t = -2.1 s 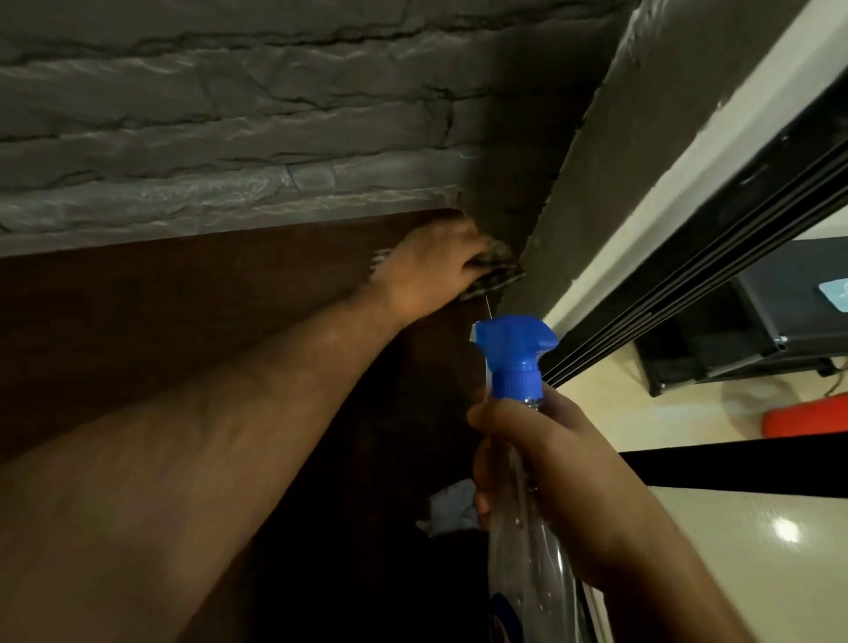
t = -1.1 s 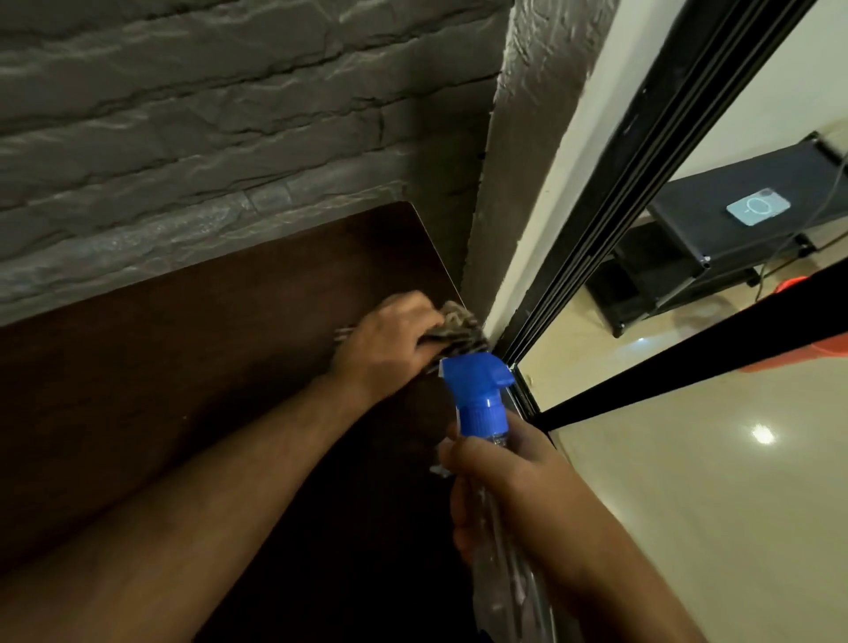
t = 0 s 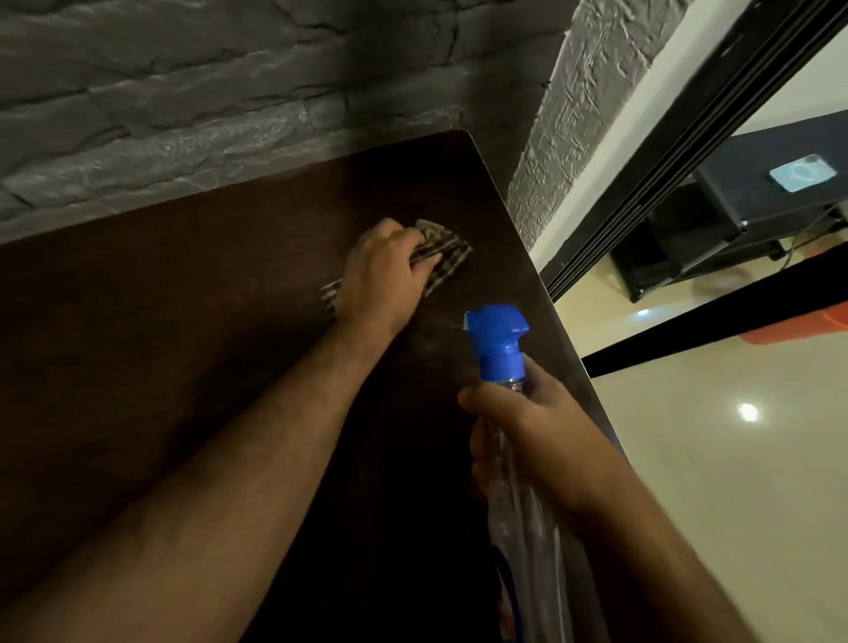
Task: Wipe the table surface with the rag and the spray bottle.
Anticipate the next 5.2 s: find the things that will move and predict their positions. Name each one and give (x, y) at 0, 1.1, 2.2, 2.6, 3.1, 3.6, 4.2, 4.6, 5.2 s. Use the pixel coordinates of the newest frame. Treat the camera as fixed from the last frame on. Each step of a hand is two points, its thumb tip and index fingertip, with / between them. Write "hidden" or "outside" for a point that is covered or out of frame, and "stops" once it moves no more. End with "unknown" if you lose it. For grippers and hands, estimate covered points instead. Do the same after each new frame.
checkered rag: (427, 259) (552, 267) (502, 317) (372, 431) (314, 496) (425, 384) (484, 354) (572, 568) (658, 586)
clear spray bottle with blue nozzle: (517, 491) (610, 536) outside outside outside outside outside outside outside
left hand: (432, 253)/(420, 242) (552, 268)/(545, 252) (508, 318)/(494, 300) (376, 437)/(358, 425) (287, 501)/(277, 483) (422, 384)/(405, 367) (486, 351)/(466, 324) (568, 587)/(569, 559) (656, 603)/(648, 563)
right hand: (455, 395)/(465, 376) (559, 433)/(557, 414) (663, 557)/(650, 521) (642, 616)/(629, 568) outside/(551, 638) outside outside outside outside

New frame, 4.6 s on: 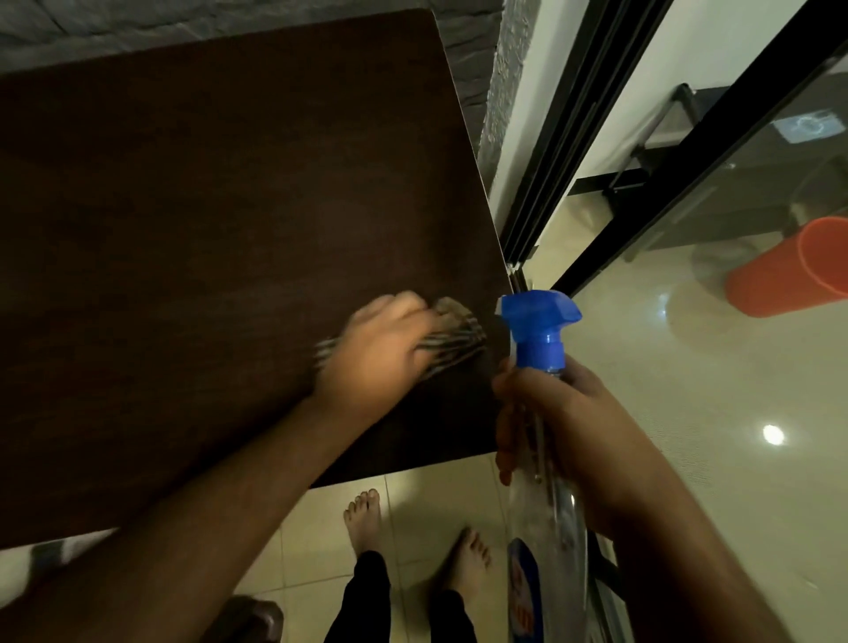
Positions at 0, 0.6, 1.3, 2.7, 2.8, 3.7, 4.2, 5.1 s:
checkered rag: (437, 339) (503, 356) (547, 332) (239, 547) (241, 539) outside outside outside
clear spray bottle with blue nozzle: (542, 480) (561, 502) (580, 549) (402, 560) (396, 536) (132, 471) (25, 442) outside
left hand: (430, 352)/(437, 334) (497, 367)/(501, 343) (532, 362)/(536, 340) (218, 556)/(213, 540) (201, 558)/(198, 549) outside outside outside
right hand: (494, 387)/(496, 377) (522, 418)/(521, 406) (553, 478)/(553, 465) outside/(221, 582) outside unknown

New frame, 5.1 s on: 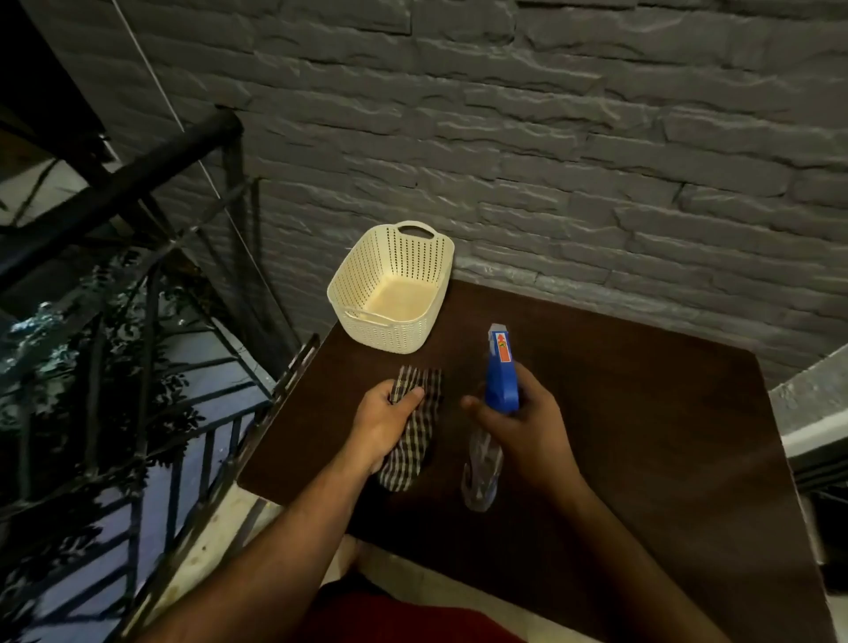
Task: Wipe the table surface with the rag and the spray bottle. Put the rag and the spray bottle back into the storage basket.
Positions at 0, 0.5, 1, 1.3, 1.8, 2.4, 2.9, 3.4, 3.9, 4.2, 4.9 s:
checkered rag: (412, 431) (357, 263) (389, 298) (389, 323) (395, 331) (388, 319) stops
clear spray bottle with blue nozzle: (490, 427) (427, 266) (428, 180) (409, 221) (414, 248) (411, 256) stops
left hand: (415, 381)/(416, 386) (371, 244)/(375, 244) (398, 300)/(402, 294) (395, 324)/(399, 319) (401, 326)/(406, 321) (397, 283)/(402, 274) (326, 394)/(325, 388) outside outside outside outside
right hand: (461, 399)/(478, 355) (397, 224)/(411, 230) (401, 149)/(407, 144) (397, 196)/(402, 190) (408, 230)/(403, 217) (421, 248)/(429, 225) (349, 389)/(344, 387) outside outside outside outside

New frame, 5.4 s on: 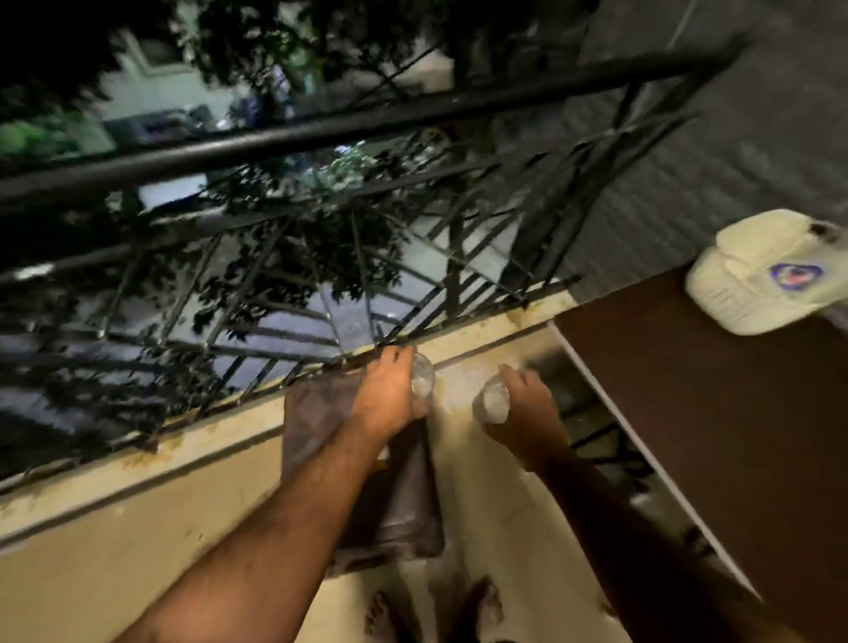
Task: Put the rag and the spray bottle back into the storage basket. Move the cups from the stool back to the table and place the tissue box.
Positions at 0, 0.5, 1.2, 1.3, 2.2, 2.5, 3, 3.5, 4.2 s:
clear glass cup: (417, 377) (728, 435) outside outside outside outside outside stops
clear glass cup: (496, 400) (847, 506) outside outside outside stops
left hand: (440, 403)/(423, 345) (756, 473)/(757, 390) outside outside outside outside outside outside (518, 459)/(498, 422)
right hand: (490, 420)/(513, 377) (842, 525)/outside outside outside outside outside outside outside (541, 475)/(541, 441)

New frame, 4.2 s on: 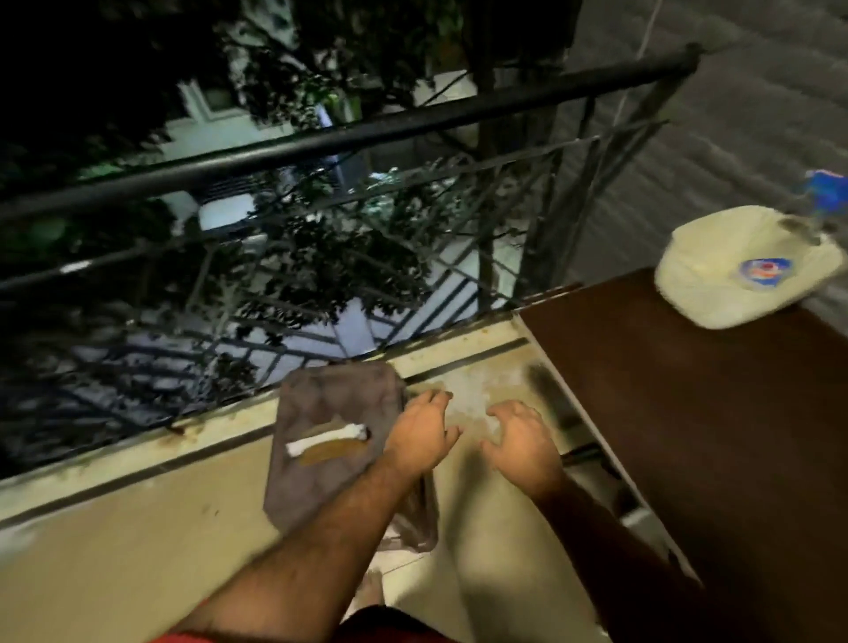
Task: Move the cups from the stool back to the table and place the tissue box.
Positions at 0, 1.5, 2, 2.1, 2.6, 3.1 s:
wooden tissue holder with white tissues: (327, 443) (461, 439) (835, 588) outside outside outside
left hand: (448, 426)/(436, 394) (449, 445)/(460, 425) (810, 588)/(842, 554) outside outside outside
right hand: (468, 440)/(475, 413) (460, 449)/(481, 445) outside outside outside outside

